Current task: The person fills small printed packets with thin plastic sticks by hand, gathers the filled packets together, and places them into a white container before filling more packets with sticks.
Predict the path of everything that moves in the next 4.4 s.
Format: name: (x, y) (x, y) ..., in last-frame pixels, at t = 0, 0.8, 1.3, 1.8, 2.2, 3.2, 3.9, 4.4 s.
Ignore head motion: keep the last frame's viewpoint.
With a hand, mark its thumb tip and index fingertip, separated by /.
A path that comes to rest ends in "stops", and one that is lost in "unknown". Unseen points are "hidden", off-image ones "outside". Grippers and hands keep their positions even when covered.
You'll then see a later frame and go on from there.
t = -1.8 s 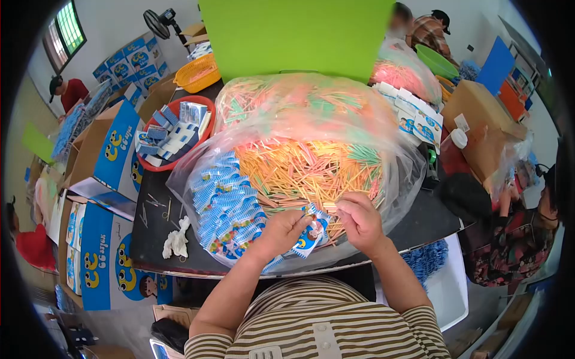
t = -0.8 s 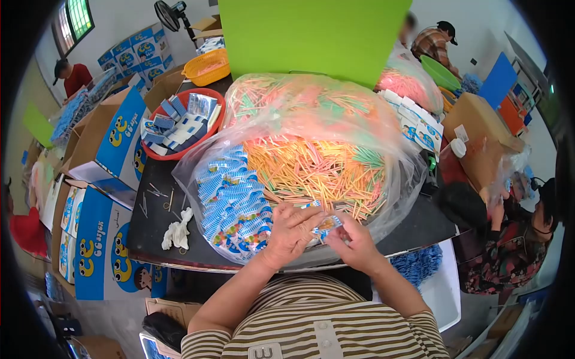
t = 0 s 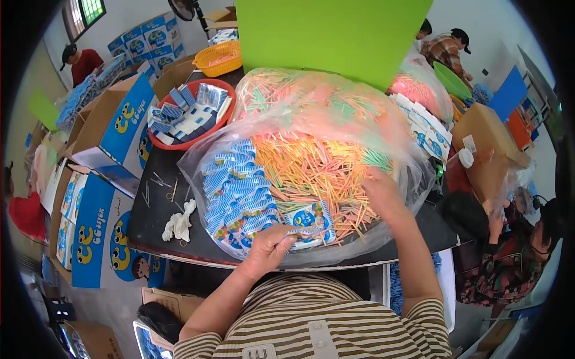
small blue printed packet: (303, 232) (319, 235) (307, 242) (286, 248) (268, 237) hidden hidden hidden
left hand: (295, 238)/(302, 233) (313, 239)/(317, 230) (296, 245)/(302, 236) (289, 256)/(294, 245) (262, 261)/(252, 246) (264, 260)/(237, 236) (273, 262)/(243, 231) (274, 262)/(256, 242)
right hand: (362, 191)/(359, 189) (339, 243)/(344, 238) (345, 238)/(346, 231) (303, 260)/(293, 249) (280, 247)/(281, 241) (275, 225)/(275, 201) (276, 233)/(264, 235) (263, 218)/(261, 213)

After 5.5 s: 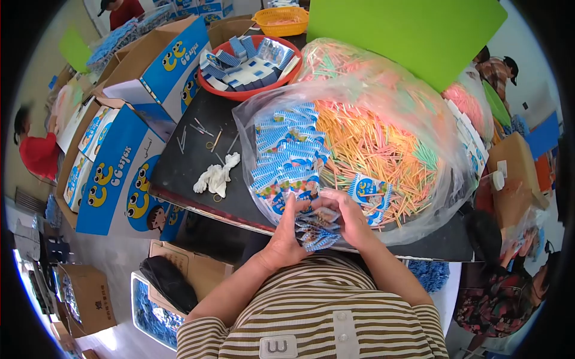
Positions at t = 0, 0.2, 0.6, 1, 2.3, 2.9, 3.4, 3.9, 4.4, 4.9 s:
stack of blue printed packets: (316, 230) (318, 237) (306, 227) (305, 217) (315, 219) (291, 226) (309, 226) (309, 207) (297, 204) (326, 198)
left hand: (321, 247)/(291, 193) (324, 249)/(306, 194) (312, 244)/(296, 213) (308, 235)/(288, 207) (321, 235)/(292, 193) (300, 238)/(276, 215) (316, 239)/(295, 208) (319, 237)/(279, 178) (312, 236)/(300, 197) (326, 222)/(323, 179)
right hand: (342, 198)/(318, 197) (338, 200)/(307, 216) (329, 182)/(326, 178) (302, 194)/(306, 183) (344, 189)/(311, 199) (278, 189)/(270, 166) (315, 208)/(304, 193) (327, 163)/(303, 181) (316, 184)/(305, 173) (378, 173)/(340, 185)

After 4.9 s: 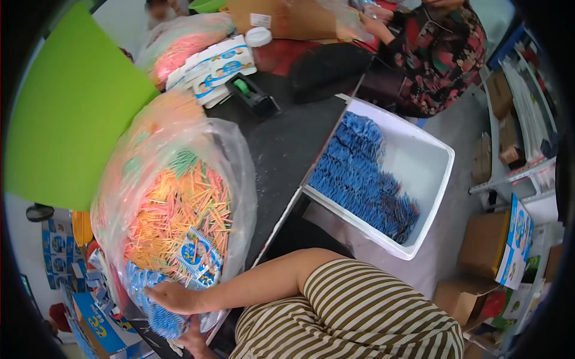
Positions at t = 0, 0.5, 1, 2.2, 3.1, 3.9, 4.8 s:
stack of blue printed packets: (167, 319) (208, 224) (403, 153) (403, 189) (402, 197) stops
left hand: (196, 312)/(164, 303) (202, 234)/(198, 221) (330, 219)/(344, 198) (328, 220)/(332, 203) (326, 213)/(332, 203) (325, 215)/(333, 202) (338, 219)/(341, 211)
right hand: (145, 290)/(162, 303) (203, 220)/(192, 208) (400, 158)/(404, 147) (399, 170)/(406, 174) (400, 172)/(404, 177) (413, 200)/(415, 202) (410, 173)/(408, 180)

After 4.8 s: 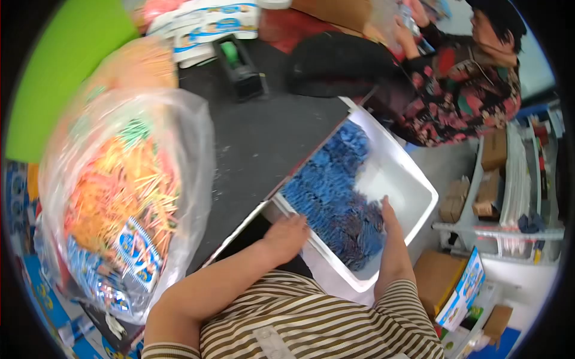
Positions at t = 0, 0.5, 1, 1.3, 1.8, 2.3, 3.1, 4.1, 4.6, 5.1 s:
stack of blue printed packets: hidden (103, 309) (109, 306) (104, 304) (109, 320) (114, 311) (109, 316) (109, 318) (108, 321) (115, 317)
left hand: (299, 238)/(304, 228) (142, 308)/(138, 307) (123, 312)/(112, 314) (122, 305)/(101, 303) (129, 314)/(97, 306) (134, 308)/(111, 300) (137, 314)/(110, 307) (129, 313)/(107, 308) (134, 316)/(101, 309) (137, 314)/(116, 303)
right hand: (385, 198)/(380, 202) (287, 178)/(281, 175) (107, 271)/(104, 262) (99, 281)/(92, 265) (116, 304)/(106, 302) (88, 276)/(71, 259) (93, 289)/(93, 277) (93, 258)/(91, 254) (97, 302)/(104, 298) (100, 296)/(108, 294)

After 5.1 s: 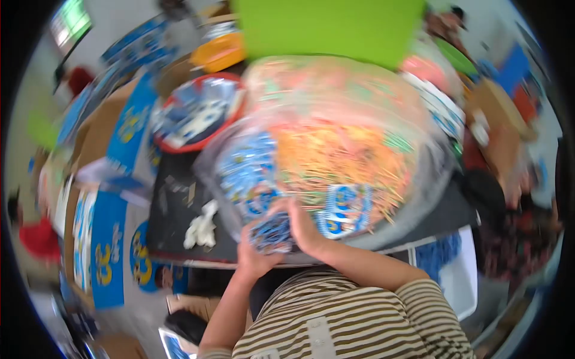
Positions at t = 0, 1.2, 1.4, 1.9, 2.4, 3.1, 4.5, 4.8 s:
stack of blue printed packets: (272, 233) (431, 307) (430, 308) (428, 307) (424, 310) stops
left hand: (282, 248)/(267, 223) (408, 269)/(415, 265) (408, 271)/(413, 267) (409, 273)/(415, 268) (408, 275)/(415, 270) (403, 284)/(412, 271) (407, 278)/(412, 270) (405, 280)/(411, 271)
right hand: (287, 204)/(272, 210) (438, 305)/(441, 305) (437, 305)/(438, 307) (436, 304)/(440, 303) (433, 308)/(433, 311) (434, 294)/(429, 298) stops

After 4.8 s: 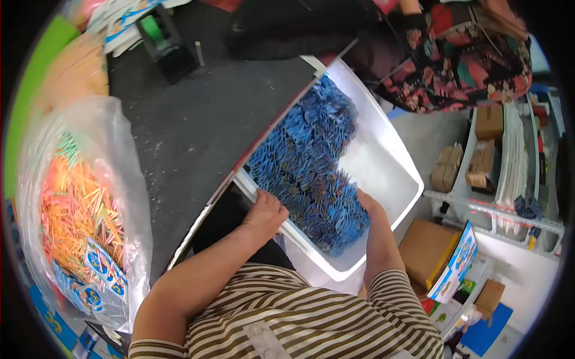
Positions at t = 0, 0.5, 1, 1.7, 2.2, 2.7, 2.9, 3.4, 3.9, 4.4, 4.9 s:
stack of blue printed packets: hidden (75, 315) (87, 309) (79, 316) (88, 338) (89, 326) (89, 331) (91, 327) (97, 329) (98, 325) (371, 164)
small blue printed packet: hidden hidden hidden hidden hidden hidden hidden (64, 279) (86, 294) hidden hidden
left hand: (274, 223)/(276, 206) (223, 287)/(217, 284) (101, 308)/(91, 308) (98, 306)/(76, 310) (106, 315)/(84, 319) (109, 316)/(87, 313) (112, 314)/(91, 313) (107, 317)/(92, 311) (113, 311)/(89, 309) (104, 317)/(82, 319) (163, 283)/(163, 270)
right hand: (353, 184)/(354, 189) (364, 176)/(367, 169) (121, 250)/(115, 242) (68, 287)/(62, 288) (76, 321)/(70, 315) (77, 297)/(80, 295) (75, 306)/(77, 307) (54, 274)/(55, 274) (79, 299)/(93, 307) (82, 324)/(85, 312) (364, 159)/(370, 151)

